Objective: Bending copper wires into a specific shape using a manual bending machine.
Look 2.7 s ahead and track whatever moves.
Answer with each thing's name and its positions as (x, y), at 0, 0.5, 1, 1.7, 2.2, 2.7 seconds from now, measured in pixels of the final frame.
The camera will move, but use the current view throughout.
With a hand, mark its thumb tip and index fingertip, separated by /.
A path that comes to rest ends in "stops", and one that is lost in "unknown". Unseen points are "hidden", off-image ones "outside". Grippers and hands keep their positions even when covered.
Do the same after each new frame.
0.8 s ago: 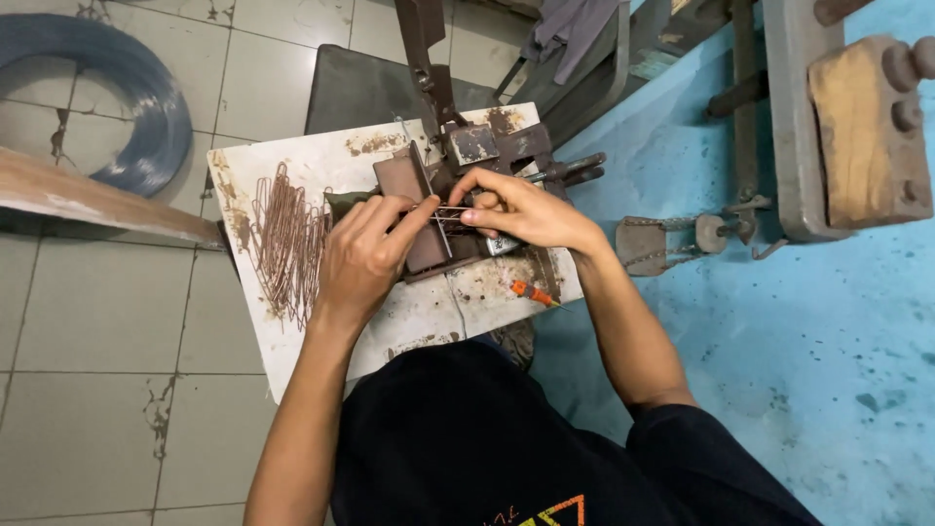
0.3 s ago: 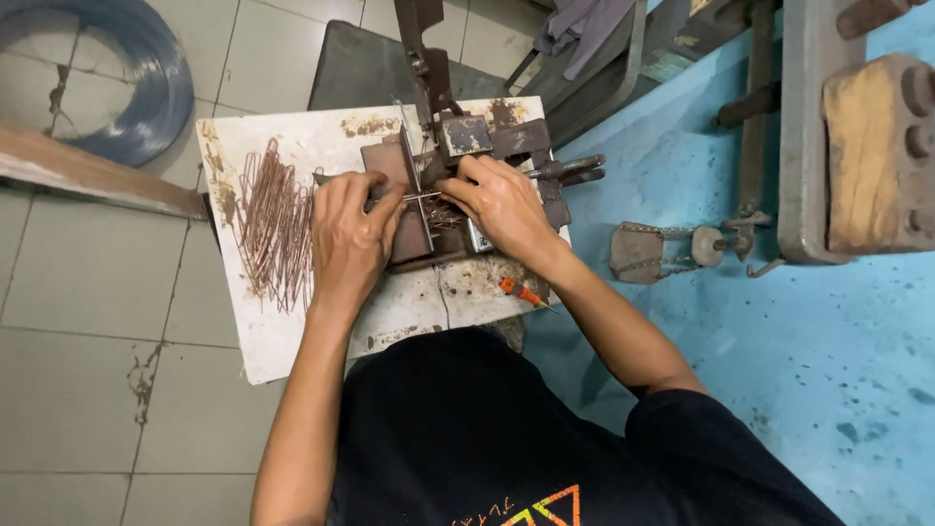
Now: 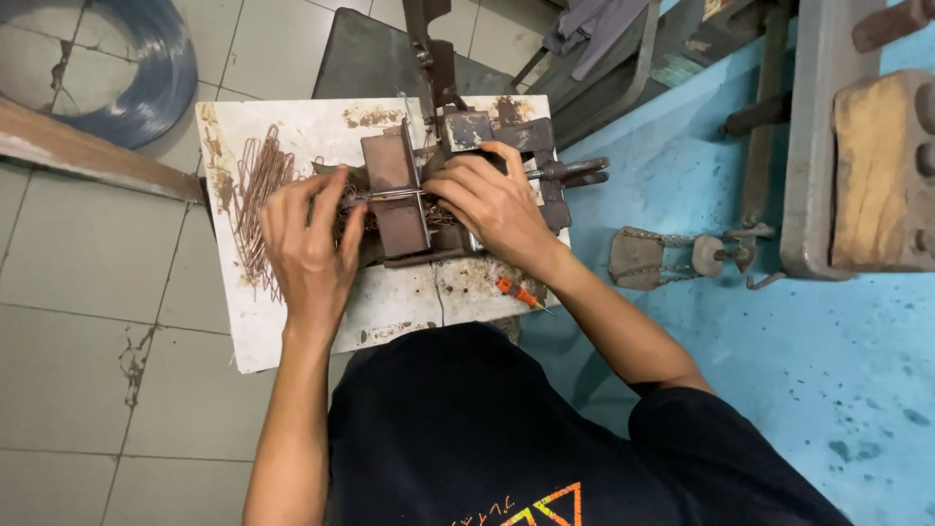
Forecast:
small bunch of copper wires: (394, 193) (393, 193) (438, 191) (446, 207) hidden hidden
left hand: (352, 202)/(342, 174) (363, 214)/(363, 199) (462, 241)/(426, 180) (435, 238)/(431, 182) (442, 219)/(431, 184) (414, 218)/(423, 174)
right hand: (432, 197)/(429, 189) (428, 188)/(426, 189) (437, 202)/(439, 181) (455, 226)/(470, 212) (433, 285)/(436, 262) (472, 260)/(472, 241)

